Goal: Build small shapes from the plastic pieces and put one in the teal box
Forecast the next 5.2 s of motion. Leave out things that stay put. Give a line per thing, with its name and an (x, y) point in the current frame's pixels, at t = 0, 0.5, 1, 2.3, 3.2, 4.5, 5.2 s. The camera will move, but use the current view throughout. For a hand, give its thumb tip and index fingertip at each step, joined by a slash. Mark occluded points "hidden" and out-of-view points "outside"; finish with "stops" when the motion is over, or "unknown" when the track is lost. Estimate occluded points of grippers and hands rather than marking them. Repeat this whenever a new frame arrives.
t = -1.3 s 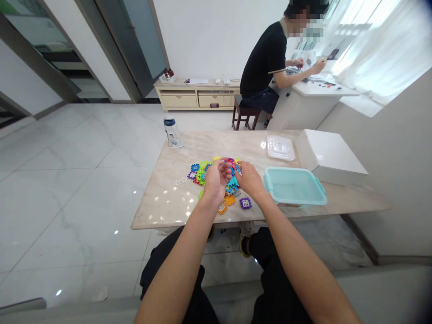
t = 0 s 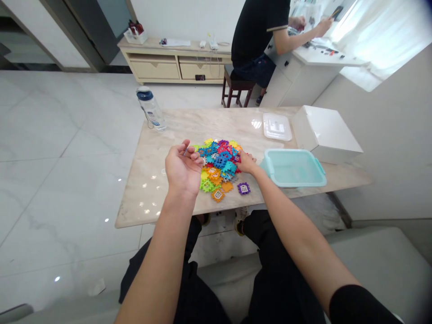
purple square tile with white center: hidden (238, 159) (242, 154) (246, 186) (244, 184) (243, 188) (242, 188)
left hand: (189, 144)/(185, 141) (184, 146)/(181, 143) (230, 152)/(227, 149) (240, 156)/(239, 155) (236, 154)/(240, 153) stops
right hand: (236, 164)/(238, 154) (236, 161)/(239, 152) (239, 159)/(243, 141) (246, 191)/(242, 182) (244, 190)/(239, 179) (245, 193)/(241, 187) (244, 195)/(241, 188)

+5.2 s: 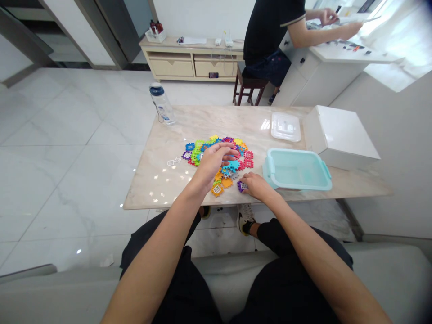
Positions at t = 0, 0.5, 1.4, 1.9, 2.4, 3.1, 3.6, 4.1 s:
purple square tile with white center: (242, 187) (241, 188) (241, 166) (241, 160) stops
purple square tile with white center: (242, 185) (241, 186) (241, 164) stops
left hand: (232, 149)/(235, 148) (231, 150)/(234, 147) (232, 147)/(233, 150) (245, 155)/(245, 161) (245, 160)/(245, 159) (245, 160)/(246, 160) (247, 158)/(246, 158) (249, 161)/(246, 158)
right hand: (243, 192)/(241, 185) (243, 192)/(240, 185) (239, 173)/(240, 157) (237, 170)/(242, 150) stops

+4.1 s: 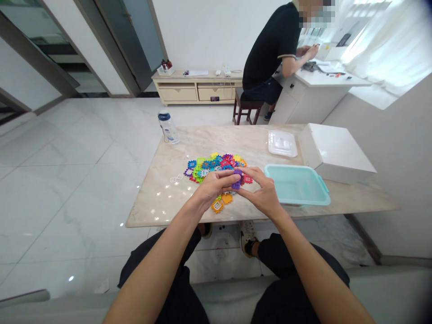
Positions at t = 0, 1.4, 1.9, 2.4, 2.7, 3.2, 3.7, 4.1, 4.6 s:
purple square tile with white center: (237, 179) (235, 177) (238, 175) (239, 176) (238, 176) (238, 176) (234, 172) (234, 174) (243, 188)
purple square tile with white center: (238, 177) (236, 175) (238, 174) (239, 174) (238, 174) (238, 174) (233, 170) (234, 171) (243, 184)
left hand: (243, 178)/(242, 175) (244, 179)/(241, 184) (243, 178)/(241, 179) (245, 179)/(242, 183) (245, 179)/(243, 181) (245, 179)/(243, 180) (239, 173)/(238, 169) (240, 173)/(237, 171) (250, 187)/(241, 184)
right hand: (235, 187)/(236, 169) (235, 182)/(233, 170) (236, 182)/(237, 167) (236, 182)/(235, 166) (237, 182)/(236, 167) (235, 183)/(235, 167) (233, 180)/(238, 165) (239, 175)/(238, 172) (244, 185)/(244, 185)

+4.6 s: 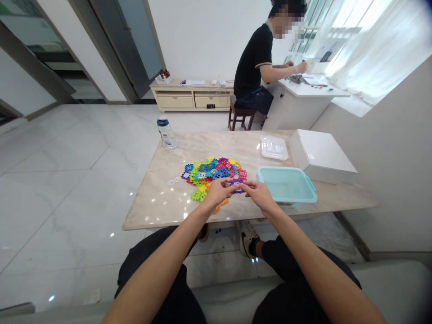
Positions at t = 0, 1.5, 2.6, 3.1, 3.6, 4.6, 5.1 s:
purple square tile with white center: (238, 187) (239, 203) stops
purple square tile with white center: (238, 184) (239, 200) stops
purple square tile with white center: hidden (223, 160) (223, 160) (225, 161) (226, 160) (233, 167) (222, 178)
left hand: (244, 186)/(236, 184) (241, 201)/(234, 200) (225, 188)/(219, 189) (212, 191)/(207, 192) (219, 183)/(215, 185) (215, 184)/(217, 177) (225, 184)/(227, 178)
right hand: (238, 184)/(239, 186) (240, 200)/(244, 206) (240, 188)/(239, 185) (226, 159)/(228, 161) (228, 161)/(228, 161) (234, 166)/(233, 170) (225, 173)/(226, 181)

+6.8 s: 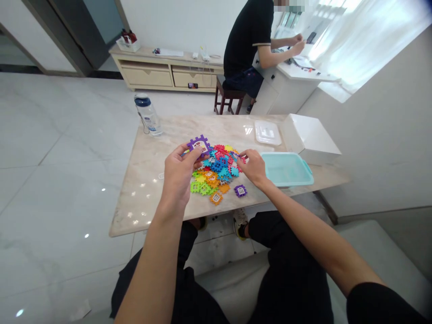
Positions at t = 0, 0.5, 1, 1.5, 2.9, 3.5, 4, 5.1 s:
purple square tile with white center: (199, 147) (220, 155) (228, 162) (231, 163) (230, 163) (225, 170) (231, 168) (233, 168)
purple square tile with white center: (242, 158) (235, 155) (236, 162) (233, 166) (232, 165) (229, 172) (233, 169) (234, 169)
left hand: (206, 147)/(198, 144) (227, 153)/(219, 152) (235, 159)/(229, 159) (239, 164)/(234, 161) (235, 164)/(235, 166) (231, 169)/(231, 174) (239, 174)/(239, 168) (239, 173)/(239, 172)
right hand: (239, 158)/(239, 158) (241, 158)/(240, 162) (242, 159)/(239, 160) (238, 163)/(235, 162) (236, 163)/(234, 163) (228, 178)/(226, 161) (238, 172)/(232, 154) (236, 174)/(230, 155)

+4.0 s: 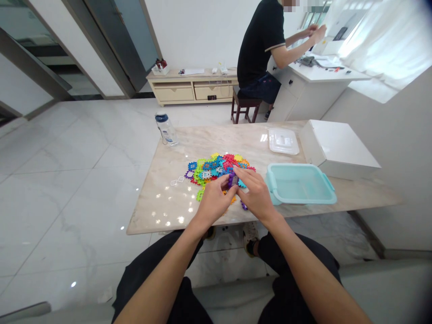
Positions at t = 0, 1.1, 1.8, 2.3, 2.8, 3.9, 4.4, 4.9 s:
purple square tile with white center: (230, 181) (231, 181) (232, 174) (234, 172) (233, 177) (223, 172) (230, 176) (230, 177)
purple square tile with white center: (232, 182) (233, 182) (233, 176) (235, 175) (235, 177) (238, 175) (240, 175) (236, 175)
left hand: (238, 187)/(238, 182) (238, 187)/(238, 186) (235, 178)/(233, 172) (235, 176)/(230, 167) (236, 177)/(227, 174) (227, 173)/(216, 170) (234, 177)/(223, 174) (235, 177)/(224, 173)
right hand: (238, 185)/(230, 167) (237, 187)/(229, 168) (236, 178)/(236, 171) (239, 177)/(241, 172) (240, 176)/(236, 177) (238, 176)/(239, 174) (238, 175)/(237, 173) (235, 175)/(230, 177)

